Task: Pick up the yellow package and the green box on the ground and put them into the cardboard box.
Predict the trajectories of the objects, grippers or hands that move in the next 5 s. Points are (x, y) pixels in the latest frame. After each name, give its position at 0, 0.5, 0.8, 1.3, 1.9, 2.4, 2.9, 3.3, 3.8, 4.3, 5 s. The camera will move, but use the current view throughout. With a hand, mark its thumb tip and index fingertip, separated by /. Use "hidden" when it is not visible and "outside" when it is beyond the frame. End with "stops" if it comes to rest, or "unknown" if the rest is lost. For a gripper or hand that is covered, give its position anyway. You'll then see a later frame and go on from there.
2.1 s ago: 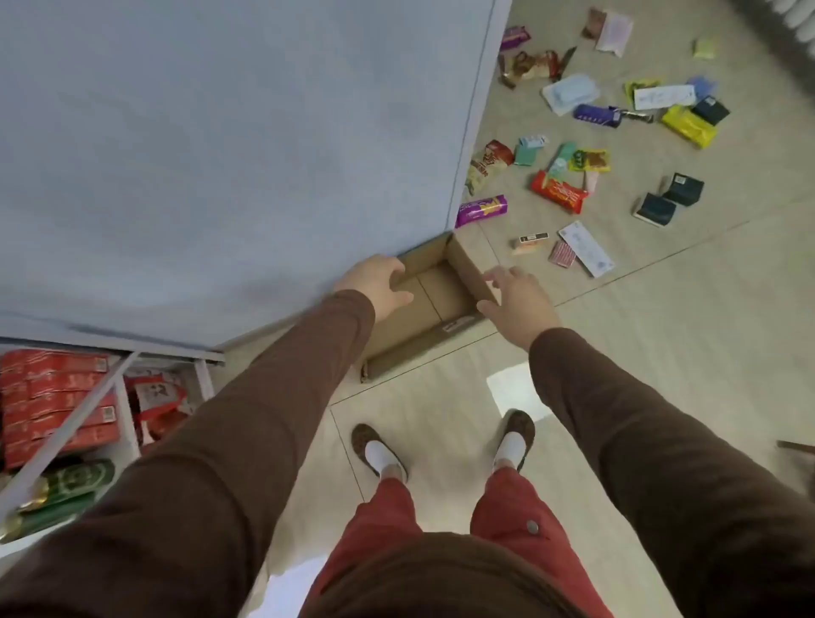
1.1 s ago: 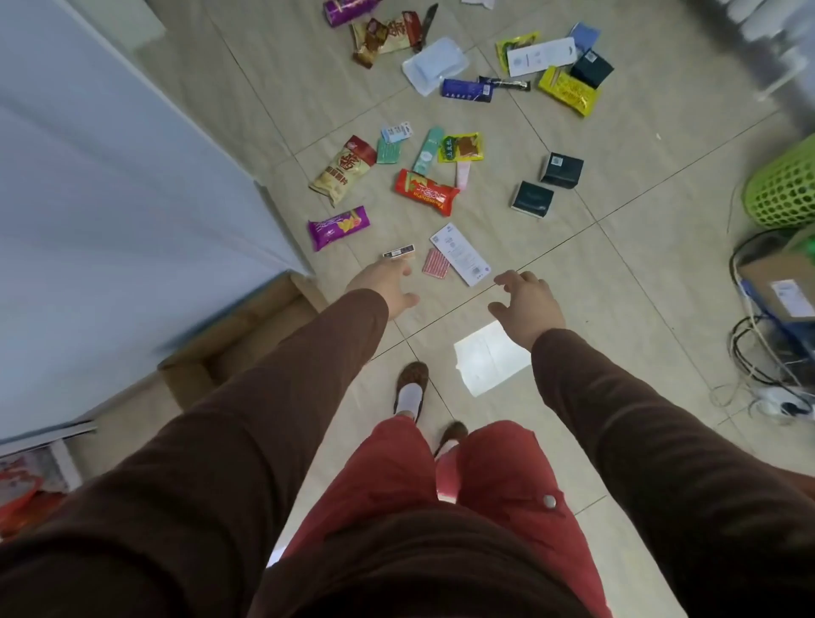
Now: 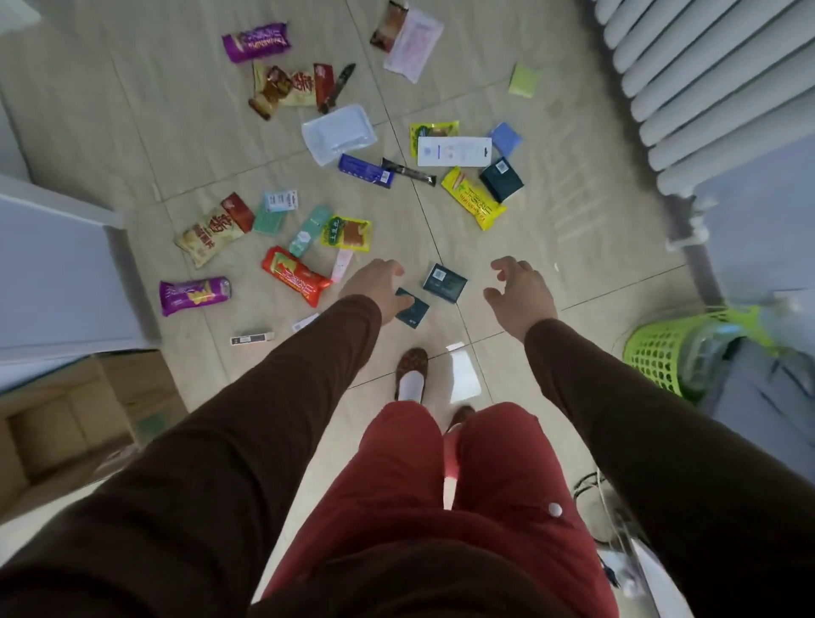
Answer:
long yellow snack package: (472, 198) (472, 198) (472, 198) (472, 198) (472, 188) (464, 167) (461, 150) (446, 192) (416, 307) (343, 444) (196, 519)
dark green box: (500, 180) (500, 180) (500, 180) (500, 180) (509, 176) (501, 150) (517, 130) (483, 142) (443, 229) (361, 357) (197, 428)
white carded package: (455, 152) (455, 152) (455, 152) (455, 152) (455, 152) (425, 157) (469, 113) (420, 146) (386, 265) (284, 422) (142, 488)
left hand: (410, 297)/(399, 272) (484, 201)/(463, 192) (515, 163)/(488, 162) (483, 173)/(455, 190) (484, 175)/(464, 182) (477, 161)/(460, 146) (480, 130)/(456, 121) (460, 153)/(436, 167) (423, 279)/(397, 300) (327, 451)/(306, 474) (118, 551)/(105, 574)
right hand: (492, 290)/(494, 268) (565, 171)/(559, 160) (568, 125)/(565, 117) (511, 160)/(521, 149) (502, 170)/(510, 173) (494, 142)/(501, 142) (508, 122)/(519, 113) (479, 130)/(487, 119) (439, 235)/(442, 217) (344, 391)/(345, 368) (127, 492)/(139, 461)

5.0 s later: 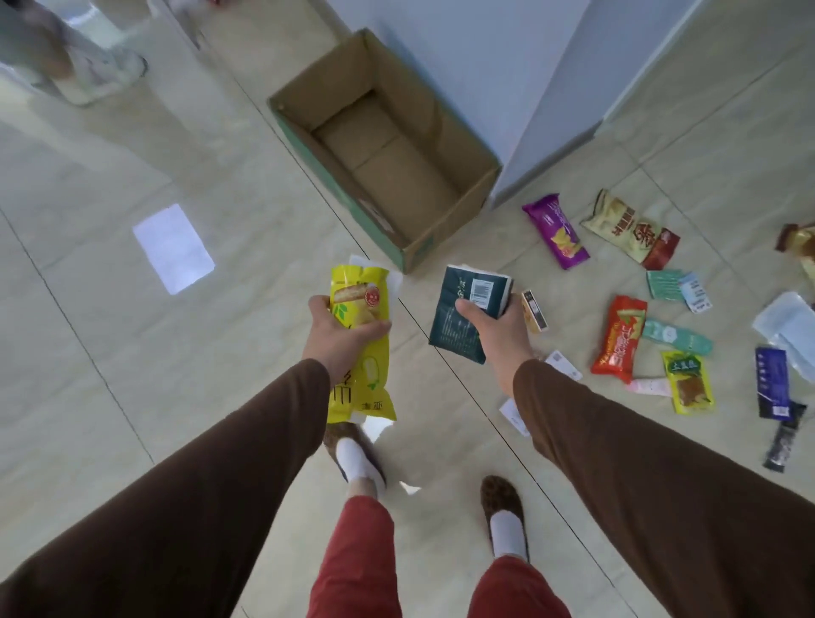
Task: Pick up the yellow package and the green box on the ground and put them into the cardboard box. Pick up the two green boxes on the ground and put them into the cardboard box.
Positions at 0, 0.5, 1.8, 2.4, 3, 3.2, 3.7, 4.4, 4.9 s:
long yellow snack package: (360, 344) (319, 230) (378, 149) stops
dark green box: (470, 312) (424, 236) (398, 189) stops
white carded package: (386, 274) (360, 178) (335, 128) stops
dark green box: (634, 489) (634, 489) (634, 489) (634, 489) (634, 489) (634, 489) (634, 489) (632, 502) (685, 480)
dark green box: (686, 527) (686, 527) (686, 527) (686, 527) (686, 527) (686, 527) (686, 527) (684, 525) (731, 518)
left hand: (387, 318)/(342, 304) (333, 165)/(296, 150) (361, 112)/(378, 96) (470, 341)/(496, 330) (637, 504)/(657, 493) (687, 535)/(706, 523) (729, 555)/(748, 542) (635, 485)/(654, 490) (687, 489)/(684, 464)
right hand: (457, 301)/(481, 294) (397, 179)/(424, 186) (396, 159)/(420, 154) (488, 424)/(519, 423) (663, 592)/(688, 589) (717, 613)/(739, 608) outside/(796, 609) (680, 532)/(699, 530) (727, 515)/(729, 520)

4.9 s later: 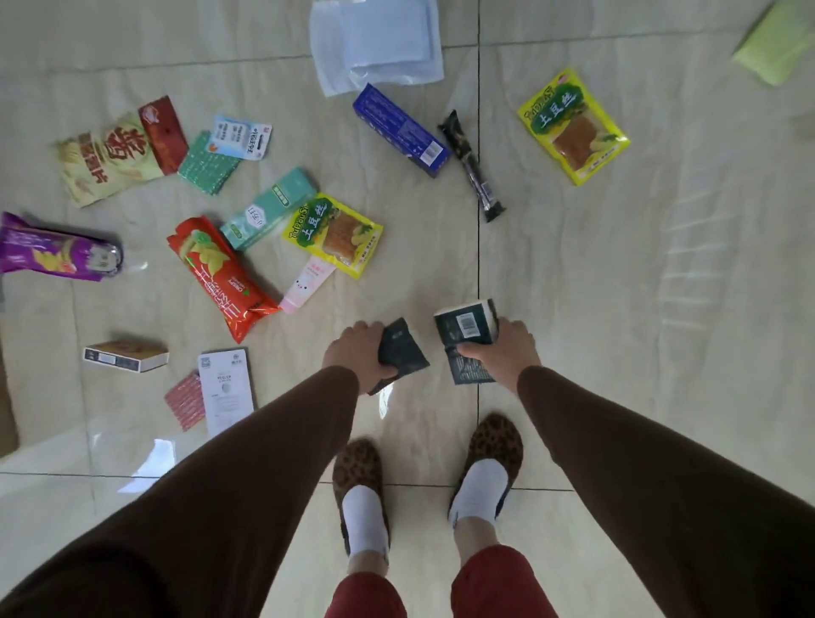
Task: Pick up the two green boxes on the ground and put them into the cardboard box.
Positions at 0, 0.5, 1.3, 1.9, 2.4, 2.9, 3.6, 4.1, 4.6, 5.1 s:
dark green box: (399, 353) (345, 241) (378, 222) (361, 259) (254, 350) (45, 554) outside outside outside outside
dark green box: (467, 342) (465, 202) (453, 202) (447, 243) (353, 296) (115, 460) outside outside outside outside
yellow and green snack pouch: (334, 234) (334, 234) (357, 187) (337, 216) (196, 308) outside outside outside outside outside
black snack stick: (471, 166) (471, 166) (444, 142) (437, 228) (313, 302) outside outside outside outside outside
left hand: (395, 368)/(382, 339) (348, 225)/(326, 238) (387, 203)/(360, 212) (356, 246)/(330, 241) (201, 371)/(168, 358) outside outside outside outside outside
right hand: (457, 348)/(480, 337) (433, 199)/(471, 193) (423, 192)/(450, 194) (414, 245)/(423, 232) (265, 343)/(300, 291) outside outside outside outside outside

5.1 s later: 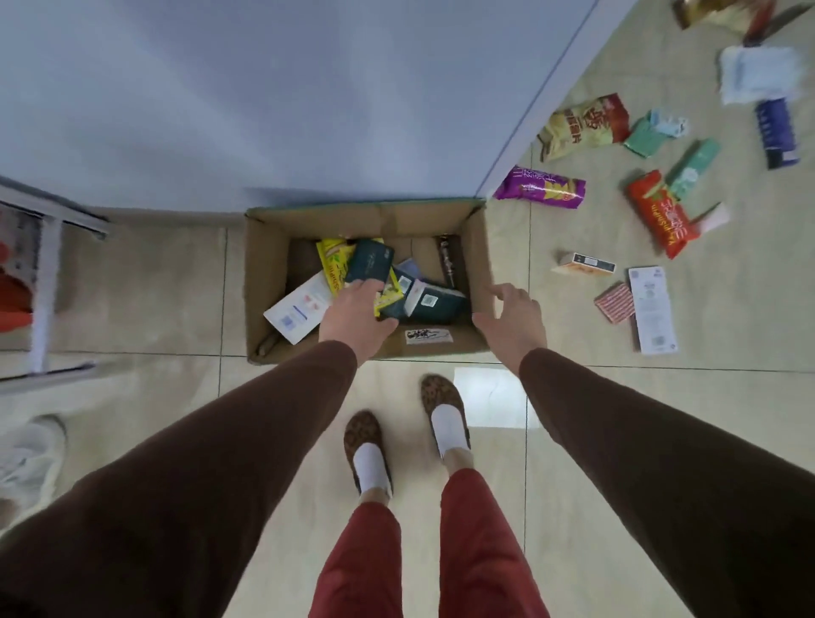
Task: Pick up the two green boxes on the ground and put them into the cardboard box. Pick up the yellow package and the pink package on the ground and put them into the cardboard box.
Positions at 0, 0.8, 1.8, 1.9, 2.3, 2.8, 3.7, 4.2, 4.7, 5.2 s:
left hand: (394, 318)/(382, 286) (716, 396)/(709, 355) outside outside outside outside outside outside outside outside
right hand: (478, 315)/(490, 294) (791, 427)/(799, 398) outside outside outside outside outside outside outside outside

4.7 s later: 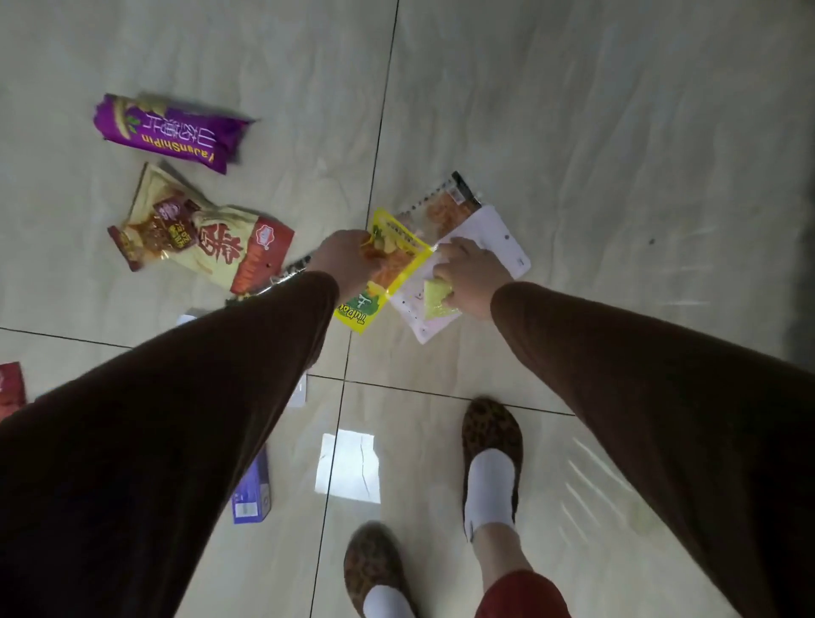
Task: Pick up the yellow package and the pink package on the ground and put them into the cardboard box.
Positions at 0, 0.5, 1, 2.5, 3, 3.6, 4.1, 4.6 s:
yellow and green snack pouch: (385, 269) (459, 233) (352, 331) outside outside outside outside outside
small light green packet: (438, 297) (463, 310) (443, 347) outside outside outside outside outside
flat pink package: (461, 271) (476, 302) (449, 342) outside outside outside outside outside
brown and black snack packet: (441, 209) (468, 202) (329, 284) outside outside outside outside hidden
left hand: (384, 265)/(375, 260) (452, 238)/(436, 202) (333, 323)/(326, 330) outside outside outside outside outside
right hand: (445, 298)/(436, 272) (474, 322)/(476, 280) (443, 343)/(457, 326) outside outside outside outside outside

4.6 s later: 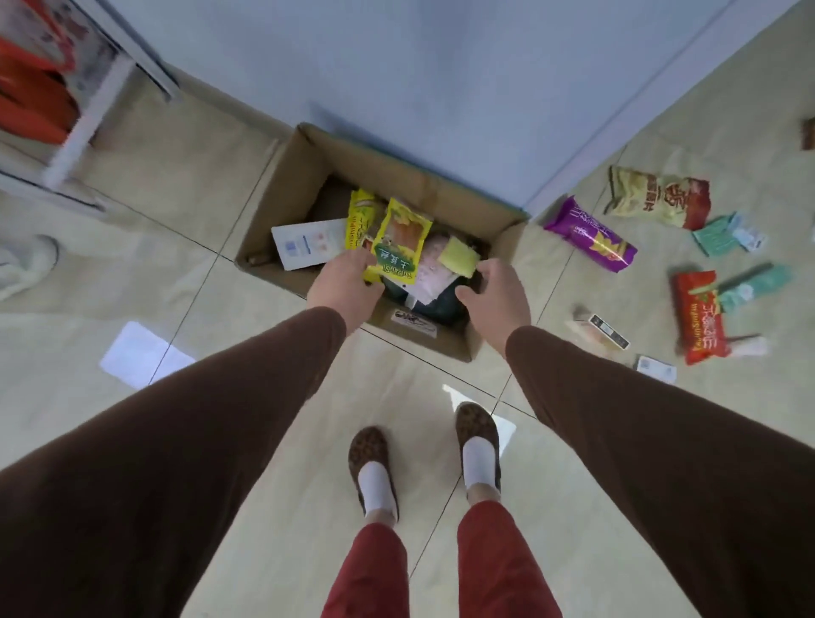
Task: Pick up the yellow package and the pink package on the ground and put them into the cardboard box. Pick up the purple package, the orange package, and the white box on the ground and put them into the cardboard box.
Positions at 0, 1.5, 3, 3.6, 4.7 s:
small red patterned packet: (625, 388) (625, 388) (623, 342) (628, 312) (619, 313)
small orange box: (601, 331) (601, 331) (619, 328) (624, 300) (623, 293)
purple snack package: (591, 236) (591, 236) (591, 236) (591, 236) (618, 282)
white carded package: (656, 370) (656, 370) (676, 320) (664, 339) (656, 337)
orange-red snack package: (700, 315) (700, 315) (707, 294) (695, 305) (689, 305)
left hand: (378, 283)/(374, 260) (678, 416)/(675, 392) (611, 339)/(619, 315) (618, 310)/(618, 299) (621, 315)/(610, 273)
right hand: (462, 287)/(479, 268) (723, 450)/(736, 438) (685, 323)/(719, 313) (669, 334)/(709, 313) (661, 335)/(691, 311)

